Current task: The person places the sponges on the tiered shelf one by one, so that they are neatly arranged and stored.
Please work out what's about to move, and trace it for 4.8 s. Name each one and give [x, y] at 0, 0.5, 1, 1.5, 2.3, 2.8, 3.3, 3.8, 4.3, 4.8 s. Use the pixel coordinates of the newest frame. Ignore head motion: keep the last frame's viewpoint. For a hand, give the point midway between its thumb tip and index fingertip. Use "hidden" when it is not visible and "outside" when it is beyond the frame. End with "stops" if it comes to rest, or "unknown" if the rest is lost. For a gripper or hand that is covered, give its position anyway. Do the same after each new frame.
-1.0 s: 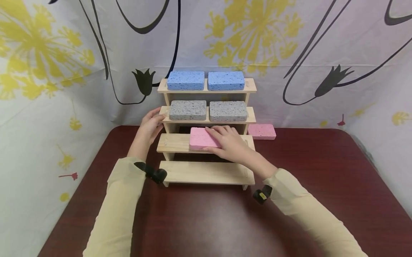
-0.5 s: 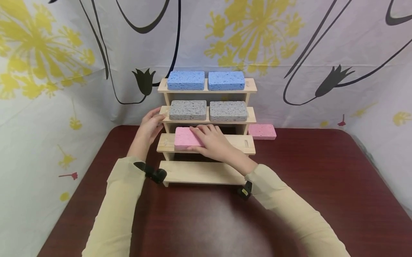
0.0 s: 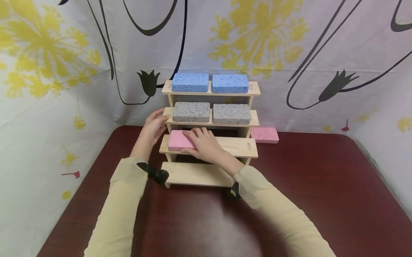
pink sponge: [265, 135] [265, 135] [265, 135] [265, 135] [265, 135] [265, 138] [269, 145] [275, 145] [273, 144] [243, 148]
right hand: [185, 141] [186, 142] [196, 143] [233, 141] [268, 134] [267, 138] [273, 147] [278, 146] [275, 145] [245, 149]

